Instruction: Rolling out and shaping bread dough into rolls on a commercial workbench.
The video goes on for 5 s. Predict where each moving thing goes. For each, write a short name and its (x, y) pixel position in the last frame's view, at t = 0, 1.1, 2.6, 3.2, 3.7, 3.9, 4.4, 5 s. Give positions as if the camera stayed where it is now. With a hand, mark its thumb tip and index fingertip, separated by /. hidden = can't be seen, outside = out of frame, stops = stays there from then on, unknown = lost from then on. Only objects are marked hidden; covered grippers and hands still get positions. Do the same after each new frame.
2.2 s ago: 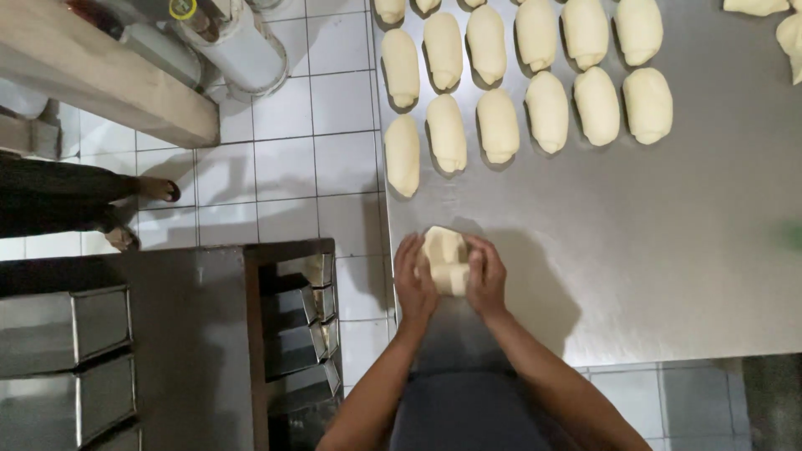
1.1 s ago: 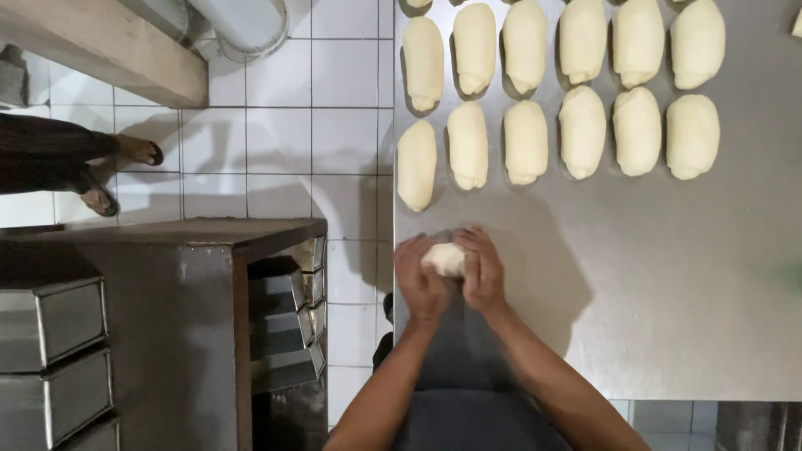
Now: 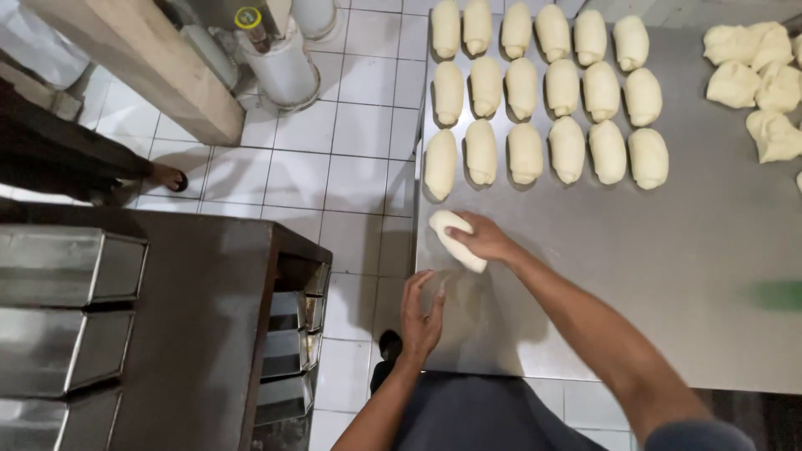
shaped dough roll: (457, 241) (643, 219) outside outside outside outside hidden hidden
green glass bottle: hidden outside outside (580, 251) (468, 305) (451, 315) (432, 333) (509, 319)
pale dough piece: (774, 135) (774, 135) (774, 135) (774, 135) (761, 144) (760, 192) (555, 328) (473, 322)
left hand: (443, 291)/(436, 273) (626, 251)/(623, 224) (568, 233)/(558, 203) (640, 258)/(624, 214) (518, 293)/(482, 265) (499, 306)/(466, 276) (464, 357)/(440, 319) (478, 357)/(478, 307)
right hand: (449, 235)/(445, 212) (649, 216)/(611, 207) (800, 251)/outside (711, 167)/(745, 138) (750, 151)/(762, 132) (798, 199)/(772, 183) (584, 333)/(569, 297) (500, 358)/(506, 339)

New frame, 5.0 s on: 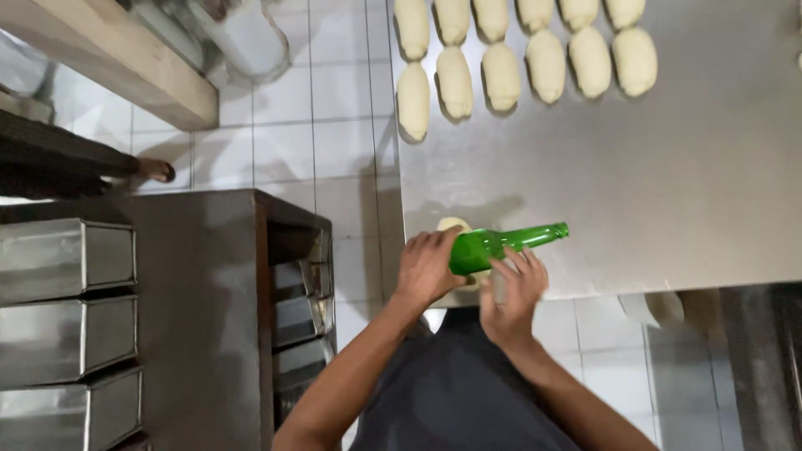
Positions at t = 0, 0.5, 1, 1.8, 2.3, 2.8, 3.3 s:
green glass bottle: (499, 247) (476, 204) (462, 199) (467, 256) (466, 296) (460, 177) (461, 164)
pale dough piece: (456, 248) (442, 166) (431, 156) (435, 202) (437, 216) (430, 207) (444, 219)
left hand: (466, 279)/(457, 230) (446, 164)/(436, 160) (443, 195)/(423, 163) (446, 229)/(417, 191) (446, 295)/(429, 261) (426, 125)/(393, 90) (420, 99)/(380, 73)
right hand: (485, 274)/(489, 254) (462, 165)/(469, 168) (454, 183)/(445, 163) (453, 248)/(454, 220) (465, 308)/(459, 260) (441, 150)/(442, 137) (446, 132)/(456, 143)

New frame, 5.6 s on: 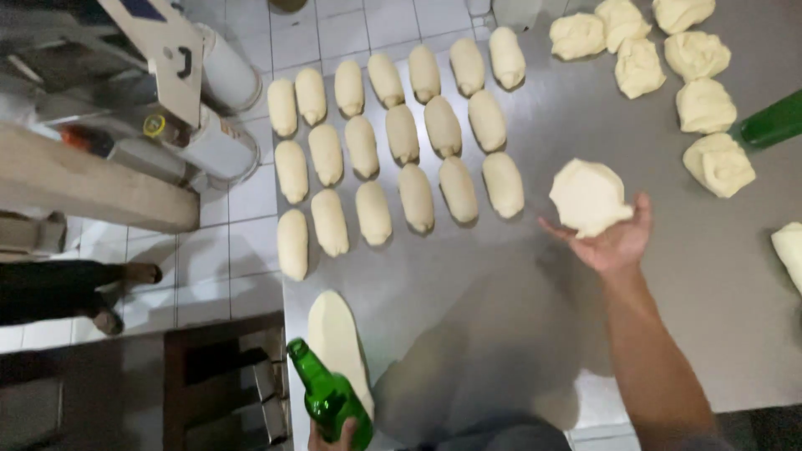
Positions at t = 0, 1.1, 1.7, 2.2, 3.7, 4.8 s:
green glass bottle: (330, 397) (440, 412) (422, 323) (414, 262) (420, 275) (340, 300)
pale dough piece: (338, 351) (338, 351) (338, 351) (338, 351) (338, 351) (324, 387)
pale dough piece: (589, 197) (421, 411) (405, 363) (404, 356) stops
left hand: (356, 420)/(326, 400) (433, 442)/(426, 401) (410, 337)/(396, 314) (390, 255)/(378, 251) (386, 264)/(375, 250) (315, 284)/(293, 251)
right hand: (635, 195)/(587, 175) (441, 432)/(440, 411) (418, 334)/(412, 313) (400, 251)/(402, 249) (403, 303)/(401, 264) (336, 295)/(343, 282)

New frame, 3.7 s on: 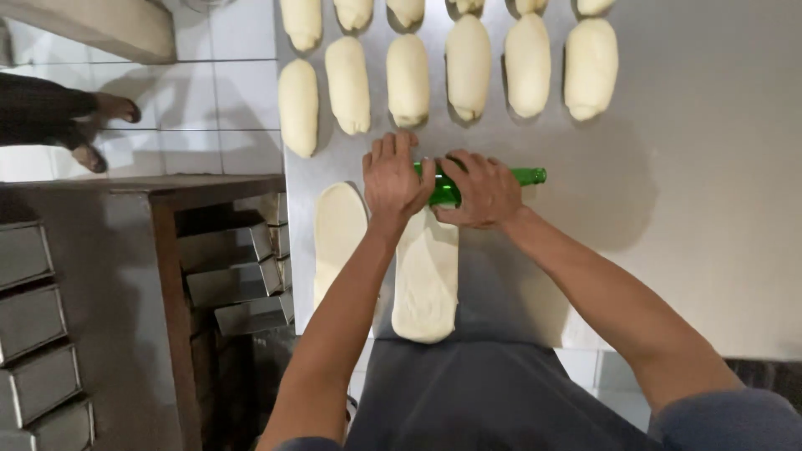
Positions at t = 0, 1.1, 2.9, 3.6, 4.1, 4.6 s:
green glass bottle: (464, 180) (365, 196) hidden (451, 306) (545, 279) (543, 205)
pale dough piece: (340, 251) (342, 280) (348, 249) stops
pale dough piece: (426, 266) (422, 243) stops
pale dough piece: hidden hidden (678, 153) (517, 283) (521, 267) (523, 255)
left hand: (425, 163)/(414, 144) (338, 175)/(313, 131) unknown
right hand: (438, 209)/(442, 164) (359, 189)/(367, 175) (727, 157)/(686, 126) (506, 318)/(508, 286) (545, 277)/(545, 255) (543, 214)/(540, 201)

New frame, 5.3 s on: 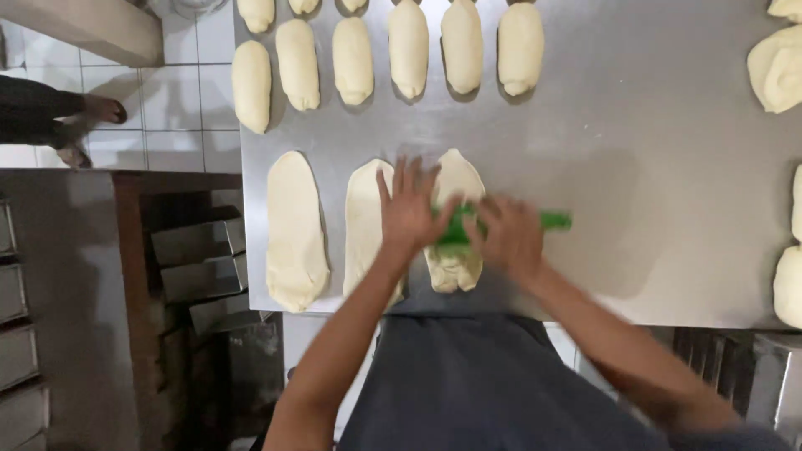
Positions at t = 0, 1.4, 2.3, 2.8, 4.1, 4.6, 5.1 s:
green glass bottle: (486, 224) (496, 145) (435, 278) (536, 281) (583, 117) (588, 269) (573, 312)
pale dough piece: hidden outside (604, 242) (550, 285) (536, 214) (541, 231) (528, 242)
left hand: (459, 200)/(437, 176) (486, 179)/(465, 131) (458, 318)/(434, 282) (522, 334)/(488, 277) (560, 102)/(533, 108) (564, 255)/(547, 218) (540, 326)/(542, 297)
right hand: (467, 223)/(474, 206) outside (654, 215)/(610, 202) (560, 288)/(578, 260) (573, 100)/(568, 107) (576, 268)/(580, 245) (554, 334)/(568, 286)

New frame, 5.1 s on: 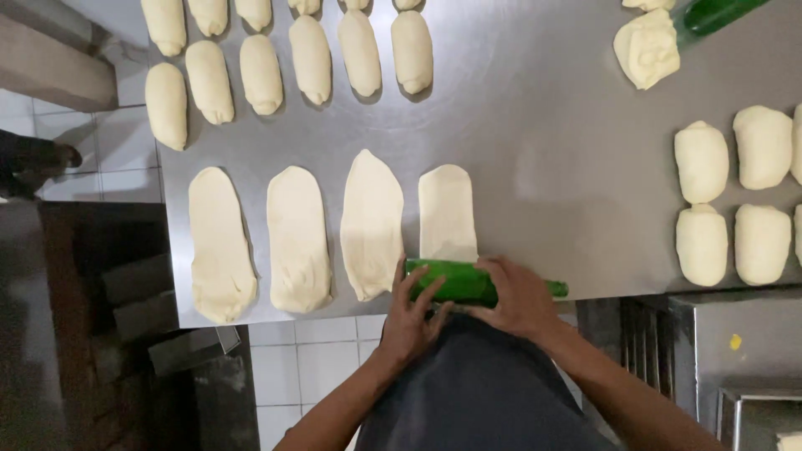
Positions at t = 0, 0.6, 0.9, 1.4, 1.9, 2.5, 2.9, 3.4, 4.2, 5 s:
green glass bottle: (476, 283) (482, 102) (476, 88) (382, 237) (362, 335) (577, 249) (578, 145) (570, 92) (552, 281) (579, 125)
pale dough piece: (447, 225) (450, 207) (442, 209) stops
pale dough piece: (647, 49) (647, 49) (647, 49) (623, 72) (616, 217) (520, 220) (527, 196) (523, 174) (518, 208) (526, 202)
left hand: (448, 300)/(441, 271) (459, 112)/(444, 90) (459, 128)/(439, 86) (394, 268)/(388, 248) (379, 368)/(375, 341) (539, 283)/(533, 232) (549, 118)/(536, 112) (542, 105)/(527, 77) (533, 291)/(518, 257) (547, 106)/(532, 99)
right hand: (465, 306)/(472, 259) (466, 83)/(471, 84) (580, 31)/outside (655, 57)/(642, 43) (623, 247)/(635, 219) (562, 267)/(577, 245) (562, 123)/(568, 133) (555, 99)/(548, 81) (539, 300)/(542, 259) (576, 95)/(569, 104)

